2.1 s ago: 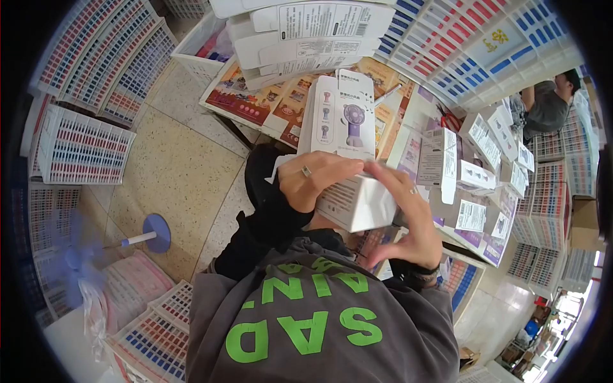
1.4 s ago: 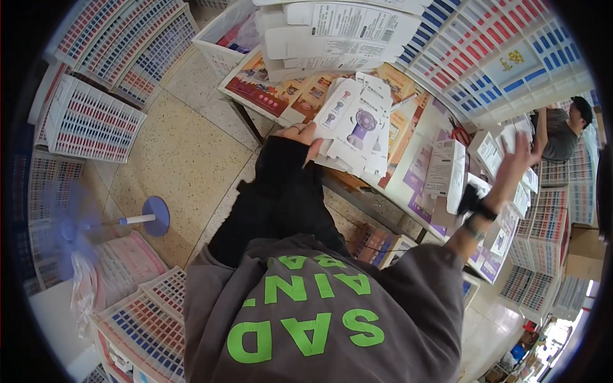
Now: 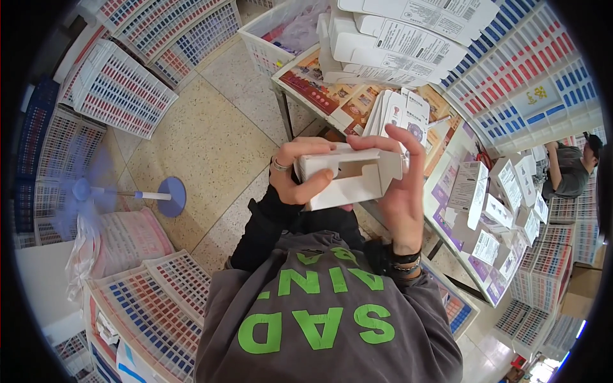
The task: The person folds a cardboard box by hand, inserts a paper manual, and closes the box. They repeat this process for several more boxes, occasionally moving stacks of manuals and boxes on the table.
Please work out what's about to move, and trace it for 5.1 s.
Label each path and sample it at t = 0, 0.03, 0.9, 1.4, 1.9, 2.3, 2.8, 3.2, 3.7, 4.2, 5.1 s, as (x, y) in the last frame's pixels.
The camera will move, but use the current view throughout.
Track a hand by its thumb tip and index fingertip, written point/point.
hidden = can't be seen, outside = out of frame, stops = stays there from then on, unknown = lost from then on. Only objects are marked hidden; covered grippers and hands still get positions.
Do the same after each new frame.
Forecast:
white mini-fan box: (350, 177) (350, 179) (361, 167) (429, 193) (532, 175) hidden hidden hidden hidden hidden hidden
white mini-fan box: (407, 117) (407, 117) (407, 117) (407, 117) (400, 131) (375, 169) (404, 161) (384, 169) (383, 185) (385, 173) (428, 198)
left hand: (344, 189)/(334, 162) (346, 193)/(335, 168) (369, 213)/(331, 149) (387, 202)/(393, 137) (368, 158)/(363, 131) (346, 146)/(362, 133) (351, 190)/(345, 108) (348, 173)/(346, 138) (372, 200)/(367, 178) (380, 212)/(356, 145) (410, 238)/(429, 181)
right hand: (370, 169)/(378, 127) (374, 173)/(380, 130) (373, 176)/(376, 154) (445, 230)/(476, 187) (542, 176)/(537, 171) (386, 191)/(361, 130) (344, 208)/(453, 134) (386, 185)/(439, 113) (405, 187)/(410, 131) (400, 186)/(415, 172) (411, 222)/(436, 172)

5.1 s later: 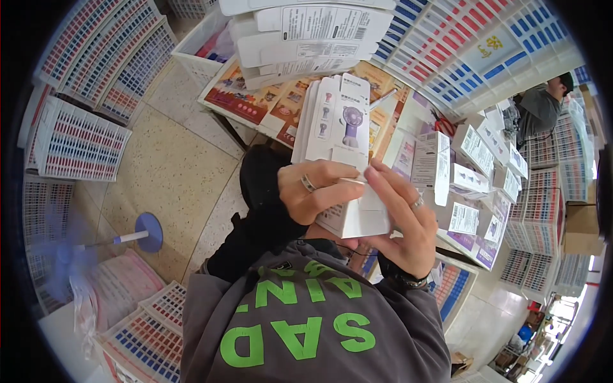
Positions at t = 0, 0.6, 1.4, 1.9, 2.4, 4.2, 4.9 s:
white mini-fan box: (357, 209) (511, 142) hidden hidden hidden hidden hidden
white mini-fan box: (344, 120) (344, 120) (330, 145) (290, 273) (223, 222) (539, 156) (505, 130)
white mini-fan box: hidden hidden hidden (338, 107) (338, 107) (338, 107) (340, 137)
left hand: (355, 248)/(359, 186) (314, 168)/(317, 140) (301, 132)/(300, 112) (298, 157)/(322, 140) (258, 167)/(300, 128) (333, 177)/(320, 122) (311, 148)/(316, 109)
right hand: (354, 230)/(368, 172) (527, 139)/(528, 149) (358, 175)/(344, 127) (335, 227)/(318, 141) (323, 198)/(387, 112) (535, 197)/(542, 184) (357, 141)/(320, 118)

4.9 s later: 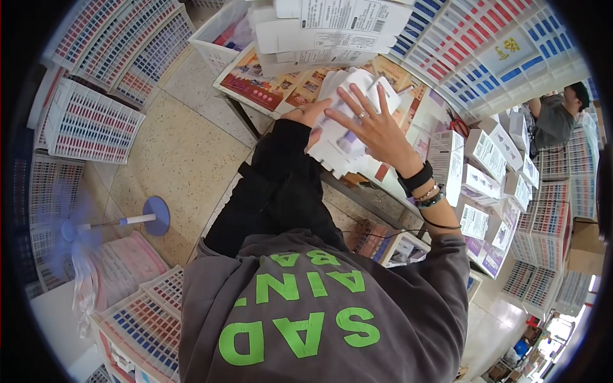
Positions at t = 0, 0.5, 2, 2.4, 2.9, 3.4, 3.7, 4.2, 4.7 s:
white mini-fan box: (351, 124) (287, 208) (70, 284) (219, 211) (476, 166) (522, 117) hidden hidden hidden
white mini-fan box: hidden hidden (347, 111) (347, 111) (347, 111) (349, 120) (338, 140) (302, 118) (289, 169)
left hand: (321, 137)/(328, 99) (352, 171)/(323, 111) (313, 209)/(257, 143) (324, 209)/(292, 143) (346, 187)/(333, 112) (335, 162)/(321, 101) (305, 180)/(316, 108) (288, 189)/(235, 123) (295, 178)/(279, 159)
right hand: (368, 133)/(332, 108) (338, 203)/(364, 102) (328, 174)/(328, 153) (332, 162)/(339, 139) (500, 225)/(512, 197) (498, 132)/(511, 120) (344, 178)/(327, 111) (290, 165)/(355, 107) (301, 167)/(311, 117)

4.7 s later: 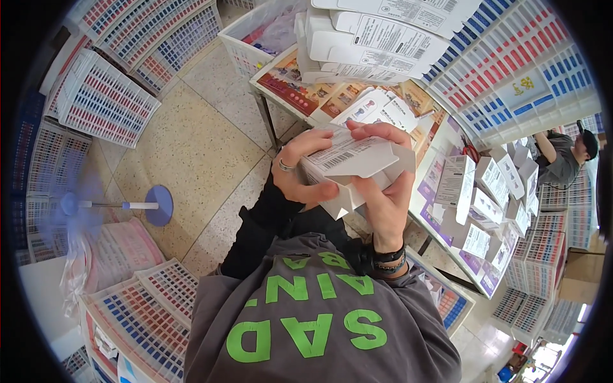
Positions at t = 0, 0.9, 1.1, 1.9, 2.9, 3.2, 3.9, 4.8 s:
white mini-fan box: (354, 168) (373, 164) (378, 168) (558, 186) (540, 167) hidden hidden hidden
white mini-fan box: (383, 110) (383, 110) (383, 110) (383, 110) (384, 138) (375, 137) (379, 124) (427, 175)
left hand: (338, 181)/(335, 159) (362, 205)/(344, 150) (363, 212)/(343, 150) (382, 181)/(380, 127) (353, 158)/(357, 102) (346, 155)/(346, 102) (317, 153)/(303, 116) (368, 203)/(360, 151)
right hand: (362, 168)/(369, 126) (389, 176)/(395, 161) (383, 171)/(393, 154) (546, 228)/(547, 214) (383, 155)/(370, 101) (377, 161)/(355, 102) (385, 162)/(384, 87) (400, 205)/(394, 144)

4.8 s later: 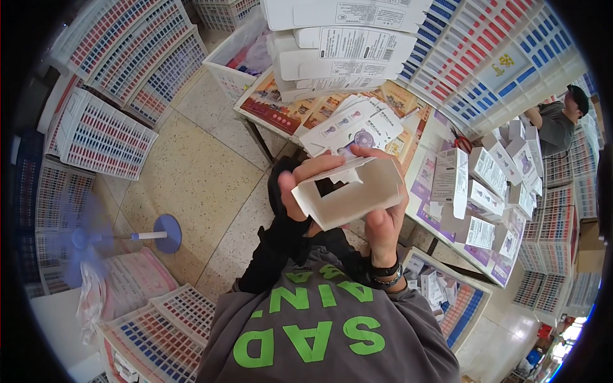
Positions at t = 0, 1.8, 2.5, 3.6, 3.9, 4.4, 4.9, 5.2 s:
white mini-fan box: (347, 191) (347, 185) (564, 166) hidden hidden hidden hidden hidden
white mini-fan box: (359, 129) (359, 129) (359, 129) (349, 134) (386, 152) (401, 143) (364, 141) (329, 128)
left hand: (349, 214)/(331, 166) (355, 225)/(331, 175) (360, 176)/(344, 117) (326, 153)/(348, 116) (337, 160)/(310, 119) (336, 168)/(339, 144) (327, 169)/(316, 101) (340, 180)/(272, 101)
right hand: (374, 213)/(368, 152) (367, 193)/(368, 168) (544, 249)/(547, 248) (354, 166)/(360, 117) (356, 144)/(372, 121) (398, 156)/(388, 129) (355, 184)/(382, 139) (336, 158)/(391, 93)

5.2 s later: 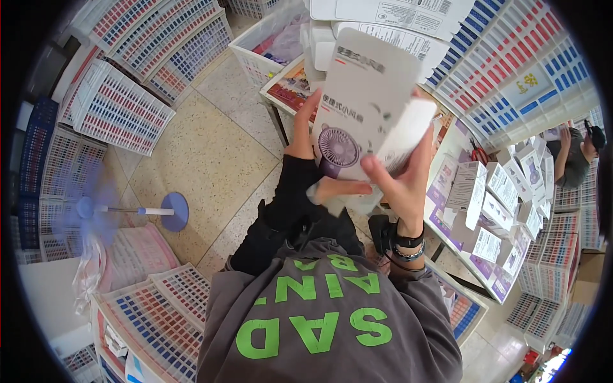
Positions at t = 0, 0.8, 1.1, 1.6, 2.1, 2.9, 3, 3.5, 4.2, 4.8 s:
white mini-fan box: (364, 120) (345, 144) (366, 157) (368, 196) (376, 199) (355, 184) (355, 182) (354, 190) (571, 192) (549, 170)
left hand: (368, 172)/(309, 87) (337, 180)/(324, 123) (340, 190)/(318, 134) (282, 194)/(319, 152) (345, 237)/(352, 196) (364, 224)/(341, 176) (361, 222)/(322, 164) (360, 232)/(321, 173) (377, 182)/(373, 128) (368, 167)/(364, 114)
right hand: (366, 150)/(425, 95) (379, 157)/(391, 124) (404, 185)/(402, 101) (380, 266)/(406, 181) (416, 240)/(395, 207) (366, 190)/(374, 172) (355, 205)/(368, 178) (356, 224)/(360, 189) (559, 223)/(561, 225) (558, 147)/(557, 147)

